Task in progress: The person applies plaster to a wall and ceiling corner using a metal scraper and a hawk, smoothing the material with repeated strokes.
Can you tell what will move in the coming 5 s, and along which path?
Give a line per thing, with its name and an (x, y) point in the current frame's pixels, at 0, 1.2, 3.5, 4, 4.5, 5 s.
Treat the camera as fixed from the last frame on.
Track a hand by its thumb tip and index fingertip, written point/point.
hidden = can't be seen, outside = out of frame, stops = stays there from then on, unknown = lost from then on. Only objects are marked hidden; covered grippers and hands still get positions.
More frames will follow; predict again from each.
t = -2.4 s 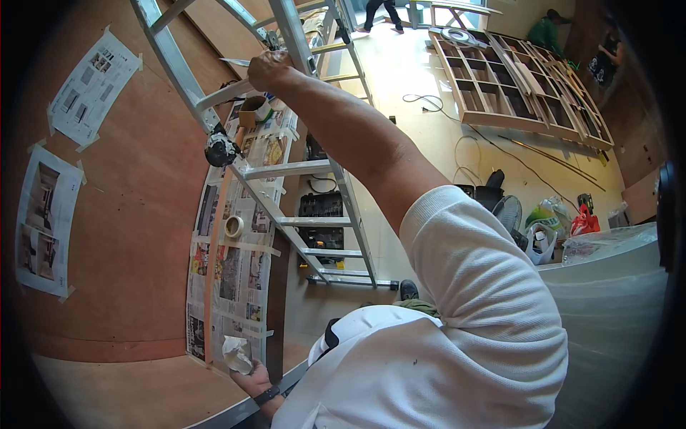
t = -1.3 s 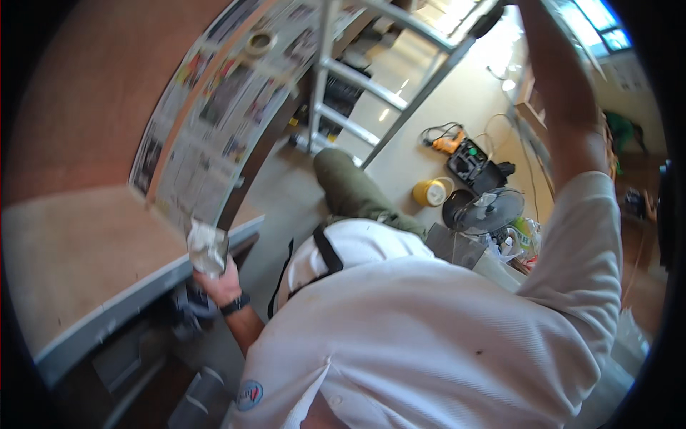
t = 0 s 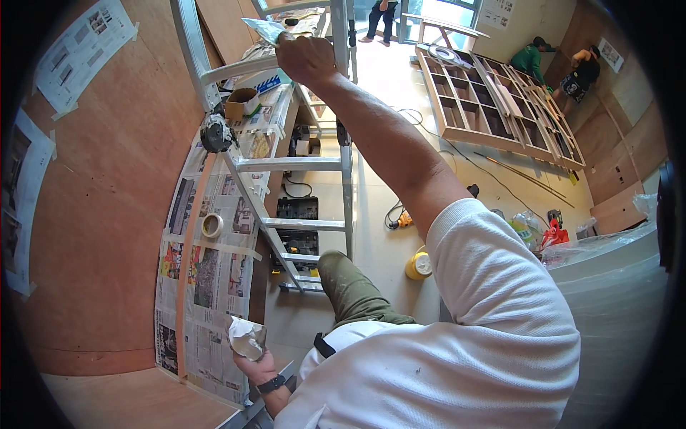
metal plate holding plaster: (247, 338) (253, 354) (168, 261) (128, 193) (93, 180) (97, 135)
aluminium folding ladder: (289, 164) (257, 47) stops
left hand: (230, 343)/(233, 334) (239, 362)/(242, 354) (148, 265)/(155, 254) (109, 195)/(122, 184) (77, 181)/(90, 175) (80, 136)/(95, 129)

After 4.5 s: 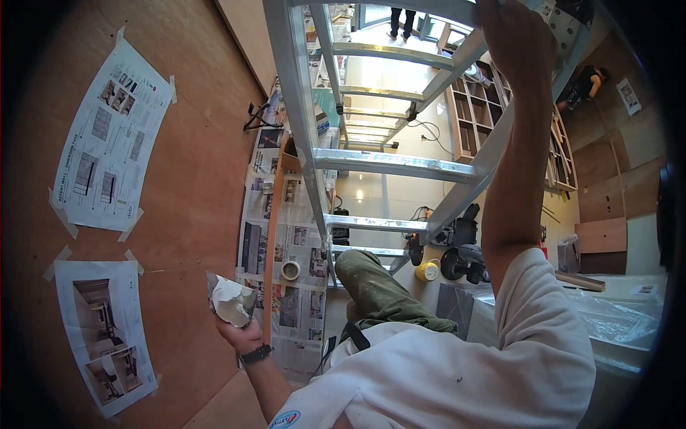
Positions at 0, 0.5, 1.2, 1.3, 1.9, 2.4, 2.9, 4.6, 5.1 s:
metal scraper with pale rim: hidden outside (427, 14) (427, 18) (434, 12) outside outside outside outside
metal plate holding plaster: (230, 299) (234, 278) (164, 249) (156, 246) (169, 254) (161, 233) (76, 182) hidden hidden
left hand: (216, 306)/(218, 291) (215, 283)/(221, 267) (121, 255)/(135, 224) (116, 256)/(125, 222) (138, 272)/(143, 241) (129, 248)/(138, 218) (49, 198)/(63, 166) unknown
right hand: outside/(488, 9) outside (471, 60)/(456, 7) (470, 63)/(455, 10) (460, 38)/(442, 11) (463, 5)/(446, 8) outside outside outside

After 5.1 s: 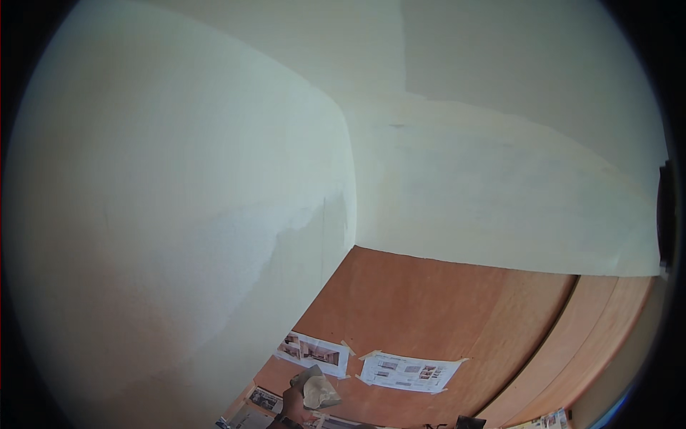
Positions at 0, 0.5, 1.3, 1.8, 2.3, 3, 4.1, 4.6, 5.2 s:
metal scraper with pale rim: (471, 423) (467, 410) (381, 170) (371, 118) (381, 130) (374, 164) (399, 334) (474, 284) (437, 398)
metal plate holding plaster: (317, 389) (303, 409) (277, 424) (273, 421) (242, 425) outside outside (260, 422) (308, 407)
left hand: (303, 381)/(312, 376) (299, 410)/(305, 395) (272, 425)/(265, 413) (272, 426)/(254, 409) (237, 423)/(225, 412) (217, 427)/(220, 422) outside/(237, 424) (241, 414)/(249, 408) (318, 414)/(307, 393)
right hand: (469, 420)/(470, 418) (468, 416)/(473, 407) (379, 167)/(369, 167) (373, 127)/(364, 118) (372, 131)/(366, 123) (384, 182)/(379, 167) (406, 332)/(402, 327) (479, 288)/(482, 278) (444, 399)/(438, 398)

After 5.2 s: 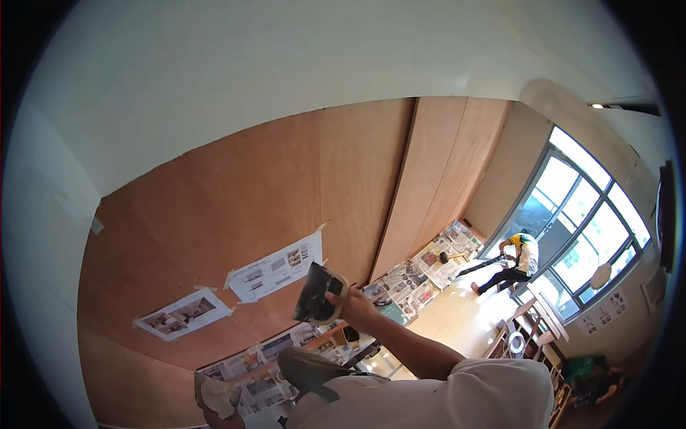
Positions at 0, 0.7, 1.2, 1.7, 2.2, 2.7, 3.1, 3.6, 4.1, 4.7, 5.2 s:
metal scraper with pale rim: (320, 294) (319, 308) (300, 327) (300, 328) (311, 305) (310, 262) (378, 53) (354, 28) outside (476, 1) (354, 44)
metal plate holding plaster: (219, 396) (253, 341) (260, 342) (264, 346) (261, 347) (236, 360) (213, 359) (212, 365) (209, 367) (207, 365) (211, 375)
left hand: (231, 396)/(204, 383) (228, 337)/(241, 321) (233, 330)/(247, 320) (240, 331)/(254, 325) (237, 342)/(249, 329) (218, 361)/(226, 346) (195, 359)/(202, 348) (194, 366)/(200, 354) (192, 369)/(197, 357) (187, 364)/(193, 352) (214, 379)/(204, 361)
right hand: (329, 291)/(322, 292) (334, 324)/(319, 312) (319, 341)/(302, 342) (317, 353)/(301, 352) (327, 308)/(312, 298) (341, 251)/(322, 242) (402, 62)/(390, 48) (382, 25)/(370, 22) outside (500, 19)/outside (383, 40)/(368, 38)

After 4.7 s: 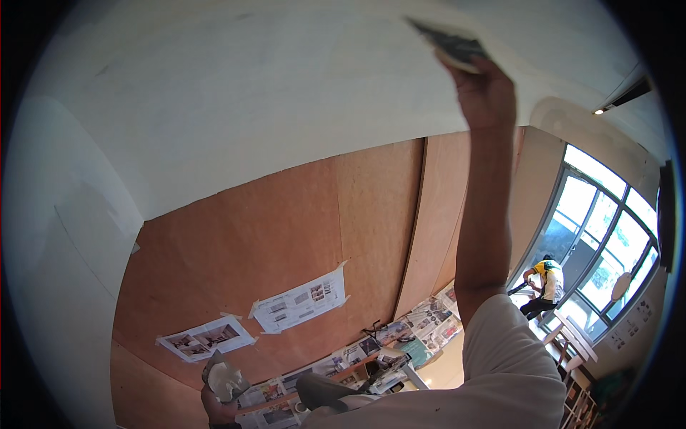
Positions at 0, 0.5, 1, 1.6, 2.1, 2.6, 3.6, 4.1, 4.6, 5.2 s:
metal scraper with pale rim: (450, 42) (358, 96) (376, 70) (491, 42) (314, 253) (281, 321) (330, 117) (312, 85) (314, 72) outside
metal plate holding plaster: (225, 379) (228, 385) (228, 382) (230, 380) (245, 344) (246, 337) (223, 380) (220, 384) (221, 386) (213, 379)
left hand: (206, 376)/(214, 366) (230, 389)/(223, 373) (215, 378)/(224, 371) (214, 376)/(221, 367) (223, 338)/(233, 325) (226, 322)/(242, 318) (204, 377)/(212, 367) (203, 383)/(208, 373) (203, 386)/(208, 376) (194, 379)/(200, 368)
right hand: (471, 55)/(458, 37) (381, 90)/(369, 89) (395, 59)/(384, 64) (515, 56)/(499, 39) (336, 252)/(318, 247) (303, 341)/(282, 342) (356, 113)/(342, 104) (337, 80)/(327, 77) (336, 58)/(327, 63) outside

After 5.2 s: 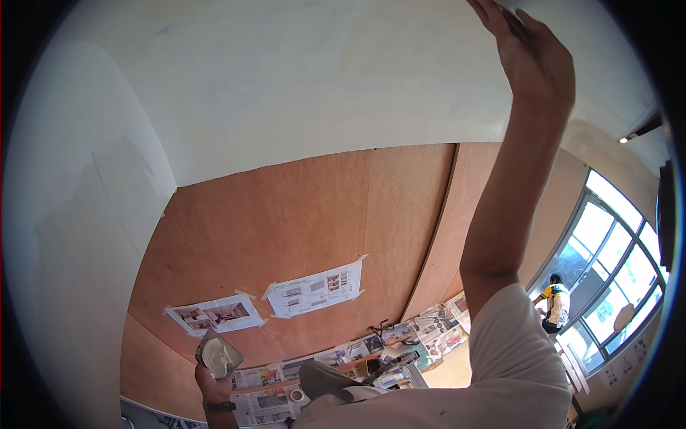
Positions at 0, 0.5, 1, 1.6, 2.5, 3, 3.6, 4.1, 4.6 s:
metal scraper with pale rim: (512, 21) (365, 85) (487, 7) (390, 86) (460, 66) (380, 110) (357, 175) (331, 279) (305, 317)
metal plate holding plaster: (219, 355) (224, 360) (225, 359) (226, 357) (228, 354) (228, 356) (247, 333) (279, 307) (274, 311)
left hand: (200, 352)/(207, 343) (205, 358)/(212, 349) (207, 354)/(213, 346) (208, 353)/(215, 345) (211, 350)/(218, 342) (219, 358)/(224, 349) (230, 330)/(238, 318) (256, 309)/(272, 291) (270, 315)/(270, 295)
right hand: (518, 11)/outside (390, 74)/(381, 74) (501, 6)/outside (415, 76)/(406, 77) (489, 73)/(475, 61) (401, 108)/(394, 96) (380, 178)/(365, 167) (332, 292)/(316, 272) (328, 338)/(303, 307)

